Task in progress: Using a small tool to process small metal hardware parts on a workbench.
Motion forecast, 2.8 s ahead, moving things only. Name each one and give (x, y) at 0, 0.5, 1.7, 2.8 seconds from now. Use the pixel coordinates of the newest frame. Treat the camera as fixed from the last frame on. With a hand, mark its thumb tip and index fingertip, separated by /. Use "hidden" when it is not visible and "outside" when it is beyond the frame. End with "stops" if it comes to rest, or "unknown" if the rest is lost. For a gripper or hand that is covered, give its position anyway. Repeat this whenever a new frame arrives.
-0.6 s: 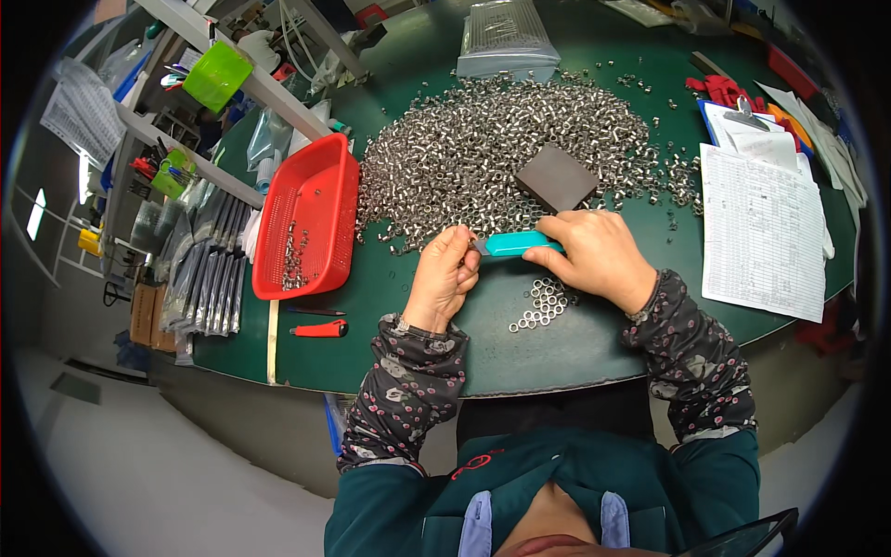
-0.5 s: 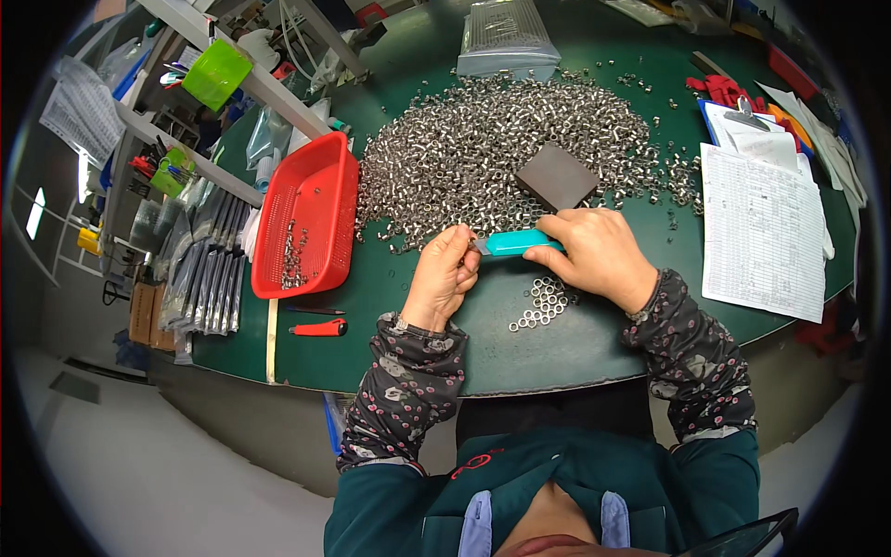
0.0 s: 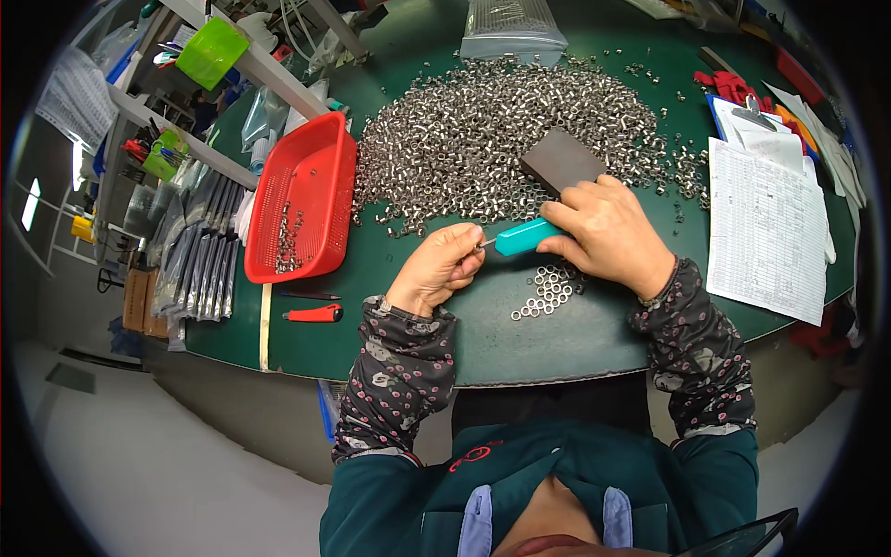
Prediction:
teal utility knife: (529, 235) (533, 235) (526, 230) (534, 205)
small metal ring: (480, 245) (492, 254) (477, 225) (479, 212)
left hand: (474, 225)/(477, 249) (491, 237)/(487, 261) (460, 218)/(469, 215) (455, 211)/(470, 208)
right hand: (547, 248)/(556, 221) (556, 240)/(558, 215) (536, 241)/(559, 234) (546, 222)/(566, 202)

